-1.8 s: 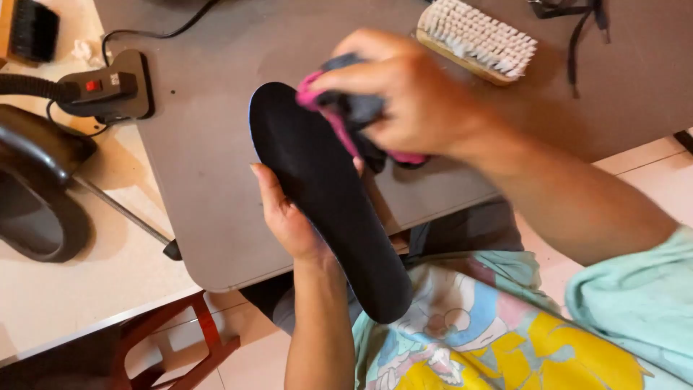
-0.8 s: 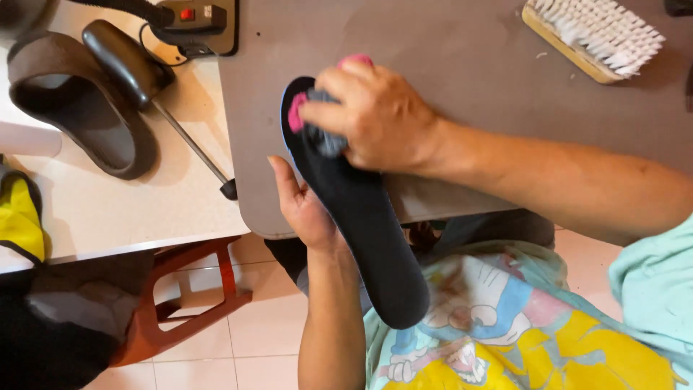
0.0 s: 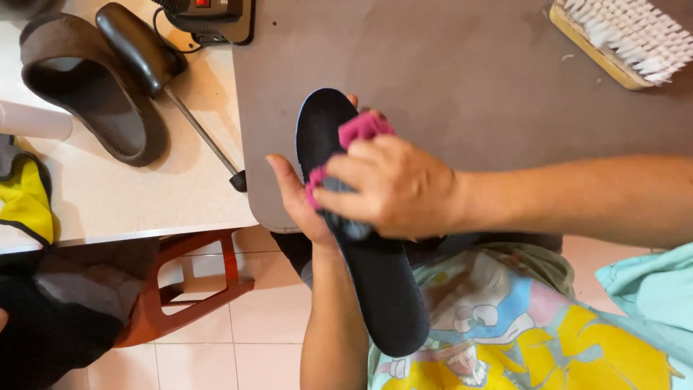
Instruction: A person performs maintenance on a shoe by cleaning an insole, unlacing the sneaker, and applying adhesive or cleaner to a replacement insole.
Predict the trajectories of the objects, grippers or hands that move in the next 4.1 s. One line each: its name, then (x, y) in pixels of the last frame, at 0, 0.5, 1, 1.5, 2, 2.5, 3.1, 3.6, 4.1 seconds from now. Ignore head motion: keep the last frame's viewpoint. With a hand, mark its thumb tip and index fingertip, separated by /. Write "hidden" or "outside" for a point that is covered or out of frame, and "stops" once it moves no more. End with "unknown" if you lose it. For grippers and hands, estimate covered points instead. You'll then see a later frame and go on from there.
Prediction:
black insole: (363, 233) (368, 224) (375, 208) (380, 210) (382, 210) (359, 222) (353, 137) (318, 109) (337, 125)
pink and gray cloth: (346, 190) (335, 151) (332, 104) (334, 106) (316, 103) (430, 189) (372, 113) (356, 181) (406, 182)
left hand: (273, 158)/(322, 145) (293, 156)/(318, 144) (303, 147)/(331, 110) (296, 152)/(331, 112) (302, 155)/(335, 118) (298, 152)/(347, 113) (330, 162)/(365, 130) (310, 159)/(353, 126) (315, 153)/(357, 119)
right hand: (350, 174)/(319, 179) (338, 148)/(311, 149) (350, 111)/(309, 96) (356, 117)/(315, 100) (324, 106)/(303, 94) (430, 198)/(382, 193) (389, 132)/(351, 101) (364, 173)/(343, 163) (429, 188)/(373, 167)

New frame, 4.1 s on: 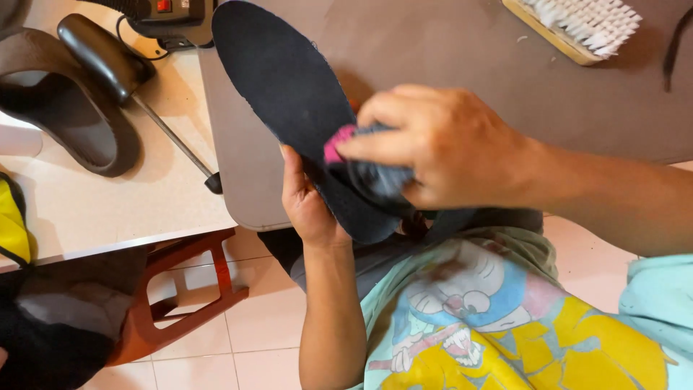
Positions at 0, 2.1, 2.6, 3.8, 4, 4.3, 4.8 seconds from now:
black insole: (305, 117) (350, 131) (336, 128) (342, 157) (340, 128) (338, 144) (351, 156)
pink and gray cloth: (374, 168) (439, 67) (372, 168) (298, 119) (271, 37) (298, 69) (349, 42)
left hand: (286, 147)/(325, 110) (395, 267)/(369, 209) (388, 245)/(362, 219) (391, 242)/(362, 219) (395, 241)/(365, 220) (367, 242)/(346, 207) (326, 42)/(316, 67)
right hand: (397, 172)/(340, 154) (425, 73)/(388, 45) (381, 168)/(354, 161) (295, 114)/(304, 116) (274, 32)/(290, 39) (310, 67)/(276, 59) (333, 113)/(311, 111)

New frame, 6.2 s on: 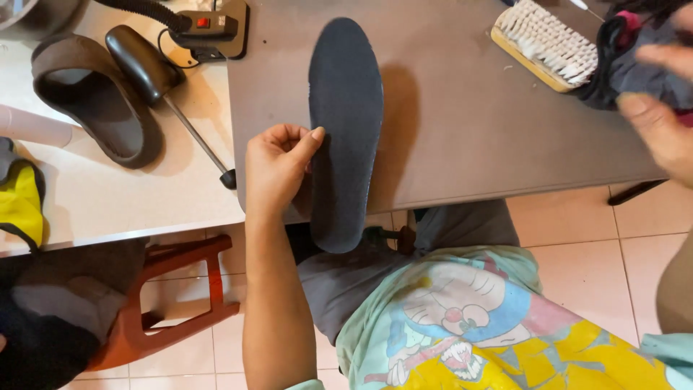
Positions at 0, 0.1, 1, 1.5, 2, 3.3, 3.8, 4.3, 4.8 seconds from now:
black insole: (345, 132) (345, 117) (392, 111) (390, 117) (394, 117) hidden hidden outside outside
left hand: (320, 129)/(313, 147) (320, 124)/(314, 142) (381, 157)/(387, 151) (380, 163)/(385, 156) (385, 168)/(388, 161) (388, 156)/(394, 152) (387, 162)/(393, 158) (384, 167)/(389, 166) (381, 168)/(388, 172)
right hand: (612, 108)/(614, 65) (542, 133)/(532, 107) (436, 159)/(427, 163) (436, 165)/(429, 168) (417, 192)/(433, 121) unknown

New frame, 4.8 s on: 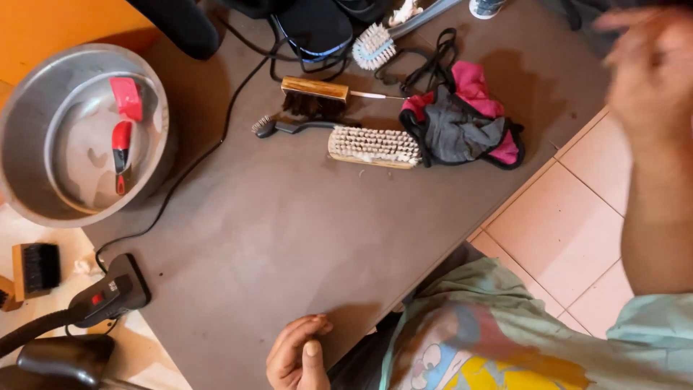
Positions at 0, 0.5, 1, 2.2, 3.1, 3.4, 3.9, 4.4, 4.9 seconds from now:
black shoelace: hidden hidden hidden (279, 322) (272, 318) (254, 357) (297, 363) outside outside
left hand: (311, 343)/(324, 324) (317, 335)/(324, 321) (325, 332)/(331, 320) (316, 382)/(307, 385) (309, 333)/(307, 349) outside outside outside outside

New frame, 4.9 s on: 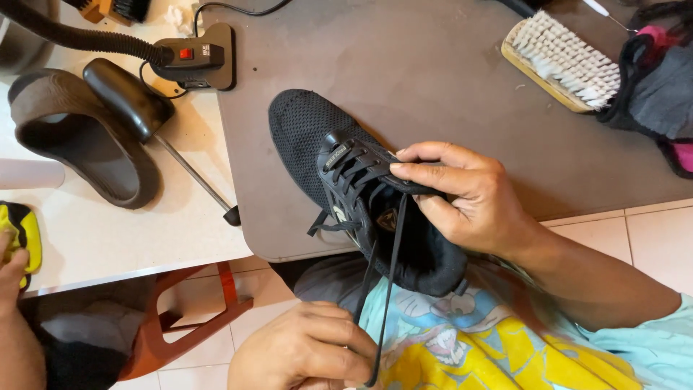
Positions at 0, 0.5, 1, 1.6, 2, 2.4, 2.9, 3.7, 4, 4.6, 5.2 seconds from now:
black sneaker: (366, 191) (365, 191) (365, 189) (374, 188) (372, 189) (370, 185) (356, 185) (373, 199) (379, 202) (379, 203) (361, 198)
black shoelace: (384, 255) (378, 251) (362, 253) (409, 161) (391, 159) (359, 156) (341, 182) (345, 231) (368, 249) (356, 184) (286, 197)
left hand: (341, 385)/(369, 383) (328, 377)/(349, 378) (321, 378)/(332, 382) (361, 184)/(372, 156) (359, 176)/(367, 173) (343, 192)/(333, 207) (336, 211)/(337, 234) (335, 311)/(351, 326) (346, 350)/(378, 282) (355, 187)/(355, 178) (166, 238)/(175, 236)
right hand: (422, 186)/(395, 170) (424, 186)/(406, 190) (429, 185)/(414, 185) (396, 198)/(388, 151) (402, 195)/(378, 158) (411, 157)/(407, 149) (393, 130)/(357, 147) (405, 133)/(353, 159) (407, 137)/(390, 158) (388, 144)/(386, 158) (398, 139)/(382, 164)

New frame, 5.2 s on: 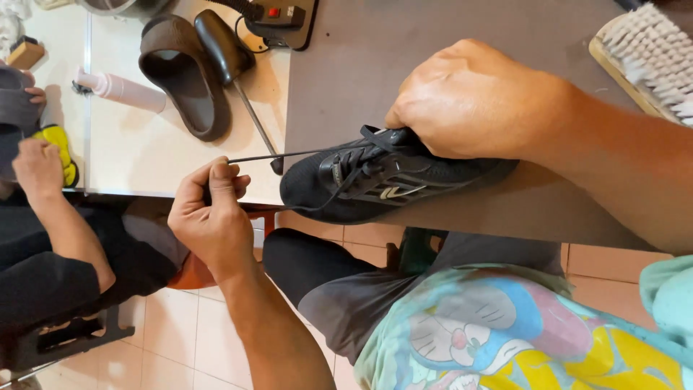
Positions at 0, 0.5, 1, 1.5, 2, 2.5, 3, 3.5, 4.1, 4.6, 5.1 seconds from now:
black sneaker: (392, 173) (398, 164) (395, 167) (395, 162) (396, 163) (391, 171) (391, 172) (385, 165) (396, 148) (386, 142) (385, 146)
black shoelace: (325, 157) (382, 129) (380, 125) (382, 124) (383, 129) (365, 121) (347, 91) (345, 90) (339, 118) (335, 160) (334, 157)
left hand: (218, 162)/(226, 164) (372, 131)/(378, 119) (360, 121)/(361, 123) (405, 169)/(387, 145) (403, 191)/(398, 170) (336, 116)/(341, 111) (347, 157)/(342, 155) (372, 166)/(371, 163) (407, 202)/(373, 200) (374, 186)/(369, 184) (388, 190)/(343, 178)
right hand: (442, 123)/(421, 145) (425, 122)/(413, 131) (423, 124)/(435, 133) (416, 128)/(426, 128) (419, 125)/(425, 128) (418, 138)/(424, 137) (404, 144)/(428, 140) (416, 145)/(436, 154) (408, 137)/(423, 129) (400, 141)/(420, 124) (398, 143)/(420, 133)

